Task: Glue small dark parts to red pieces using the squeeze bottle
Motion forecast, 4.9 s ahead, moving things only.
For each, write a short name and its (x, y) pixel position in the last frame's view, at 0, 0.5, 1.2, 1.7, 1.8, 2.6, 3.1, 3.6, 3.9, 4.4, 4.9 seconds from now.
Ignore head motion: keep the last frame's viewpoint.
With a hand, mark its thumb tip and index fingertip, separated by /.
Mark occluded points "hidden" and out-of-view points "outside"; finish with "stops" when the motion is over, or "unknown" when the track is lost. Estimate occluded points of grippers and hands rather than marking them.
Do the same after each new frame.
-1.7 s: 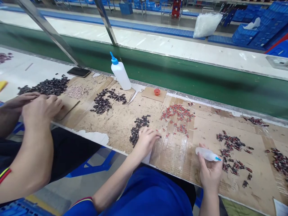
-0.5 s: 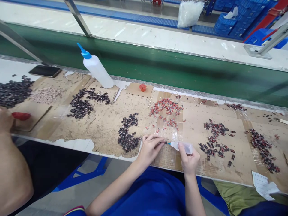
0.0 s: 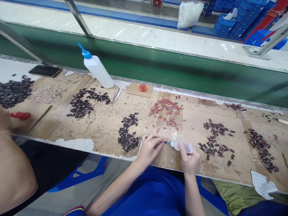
small squeeze bottle with blue tip: (181, 146) (193, 141) (189, 141) (189, 141) (189, 141) (189, 141) (189, 141) (189, 141) (189, 141) (189, 141) (193, 147)
small dark part: (165, 142) (165, 142) (165, 142) (165, 142) (166, 143) (167, 146) (169, 146) (168, 147) (178, 151) hidden hidden
small red piece: hidden hidden (167, 146) (170, 142) (169, 142) (169, 145) (171, 146) (170, 147) (179, 151) hidden hidden
left hand: (162, 142)/(165, 140) (157, 136)/(160, 135) (159, 135)/(161, 138) (162, 141)/(165, 141) (163, 141)/(166, 142) (165, 145)/(167, 147) (167, 148)/(169, 147) (167, 148)/(168, 148) (176, 152)/(177, 149) (140, 136)/(142, 139) (159, 139)/(163, 142)
right hand: (180, 143)/(178, 147) (186, 141)/(197, 142) (169, 147)/(173, 142) (171, 144)/(168, 143) (170, 144)/(168, 143) (170, 148)/(168, 146) (171, 149)/(169, 146) (170, 150)/(170, 144) (180, 154)/(178, 150) (186, 145)/(195, 138) (187, 147)/(193, 143)

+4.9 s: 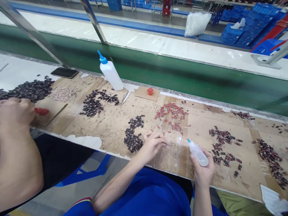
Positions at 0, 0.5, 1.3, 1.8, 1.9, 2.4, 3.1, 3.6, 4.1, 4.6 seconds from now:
small squeeze bottle with blue tip: (198, 154) (193, 151) (186, 151) (187, 151) (188, 151) (192, 144) stops
small red piece: hidden hidden hidden hidden hidden (164, 134) (176, 145) (175, 146) stops
left hand: (164, 143)/(167, 146) (165, 146)/(168, 144) (167, 145)/(170, 144) (167, 145)/(170, 144) (167, 145)/(170, 144) (161, 134)/(164, 134) (173, 145)/(174, 145) (169, 144)/(172, 144) (172, 147)/(176, 148) (172, 149)/(174, 149)
right hand: (191, 153)/(198, 150) (193, 148)/(190, 150) (184, 147)/(183, 150) (185, 147)/(184, 150) (187, 147)/(186, 150) (186, 144)/(201, 149) (177, 148)/(177, 147) (176, 149)/(175, 145) stops

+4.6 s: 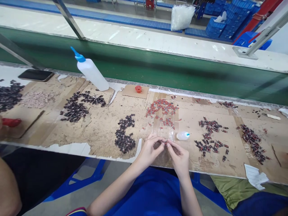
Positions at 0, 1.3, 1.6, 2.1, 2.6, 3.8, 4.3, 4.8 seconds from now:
small squeeze bottle with blue tip: (183, 136) (184, 136) (190, 140) (183, 142) (178, 142) (182, 136) (183, 139) (183, 139)
small red piece: hidden hidden hidden hidden hidden hidden (158, 137) (171, 144)
left hand: (164, 143)/(167, 143) (129, 133)/(131, 136) (149, 136)/(151, 139) (158, 142)/(161, 137) (159, 140)/(162, 138) (146, 131)/(152, 129) (156, 136)/(159, 136) (161, 140)/(163, 137)
right hand: (167, 145)/(166, 141) (179, 138)/(185, 135) (184, 142)/(189, 140) (182, 139)/(180, 145) (175, 140)/(175, 144) (177, 138)/(189, 138) (174, 149)/(188, 150) (173, 147)/(171, 143)

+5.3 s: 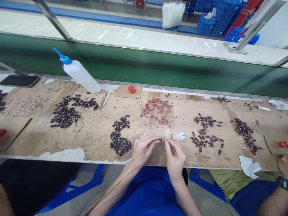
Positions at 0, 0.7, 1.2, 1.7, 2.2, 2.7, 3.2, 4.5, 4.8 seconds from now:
left hand: (159, 141)/(162, 139) (161, 142)/(163, 142) (161, 142)/(162, 137) (126, 122)/(133, 122) (158, 139)/(159, 138) (156, 139)/(159, 136) (156, 139)/(158, 136) (145, 126)/(147, 127) (158, 137)/(161, 140)
right hand: (166, 143)/(164, 140) (163, 144)/(161, 140) (185, 148)/(185, 144) (174, 139)/(179, 132) (176, 142)/(177, 136) (174, 137)/(172, 139) (172, 136)/(171, 138) (172, 140)/(190, 134) (164, 147)/(164, 143)

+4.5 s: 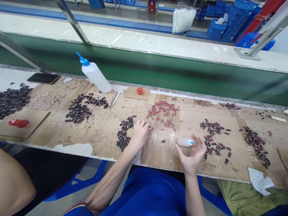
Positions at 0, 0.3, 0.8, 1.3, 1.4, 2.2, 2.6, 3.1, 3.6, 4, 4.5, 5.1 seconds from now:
small squeeze bottle with blue tip: (185, 142) (185, 142) (185, 142) (185, 142) (185, 142) (185, 142) (185, 142) (185, 142) (187, 143) (191, 147) (180, 144) (179, 144)
small dark part: (163, 141) (163, 141) (163, 141) (165, 144) (165, 144) (166, 147) (169, 150) hidden hidden hidden hidden hidden
small red piece: hidden (167, 144) (170, 144) (168, 144) (167, 144) (168, 146) (170, 149) hidden hidden hidden hidden hidden
left hand: (150, 128)/(152, 130) (163, 140)/(165, 143) (161, 142)/(165, 139) (163, 143)/(167, 145) (163, 143)/(167, 145) (165, 147)/(167, 148) (168, 152)/(170, 150) (136, 117)/(137, 116) (161, 136)/(161, 135) (163, 142)/(164, 137) (160, 141)/(163, 139) (160, 141)/(163, 139)
right hand: (177, 145)/(196, 140) (169, 151)/(169, 147) (171, 149)/(168, 145) (167, 147)/(166, 145) (167, 147)/(166, 146) (167, 149)/(167, 149) (170, 155)/(170, 152) (192, 145)/(201, 138) (179, 143)/(187, 138) (191, 145)/(191, 144) (178, 141)/(178, 143) (177, 140)/(177, 143)

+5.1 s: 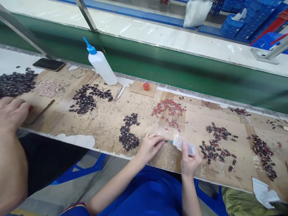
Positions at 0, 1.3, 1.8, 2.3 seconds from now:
small squeeze bottle with blue tip: (184, 147) (184, 137) stops
small dark part: (166, 141) hidden (165, 142) (172, 147)
left hand: (164, 141)/(166, 140) (173, 142)/(174, 144) (165, 143)/(167, 139) (171, 148)/(173, 148)
right hand: (182, 143)/(181, 145) (175, 149)/(180, 146) (177, 151)/(178, 148) (177, 152)/(178, 148)

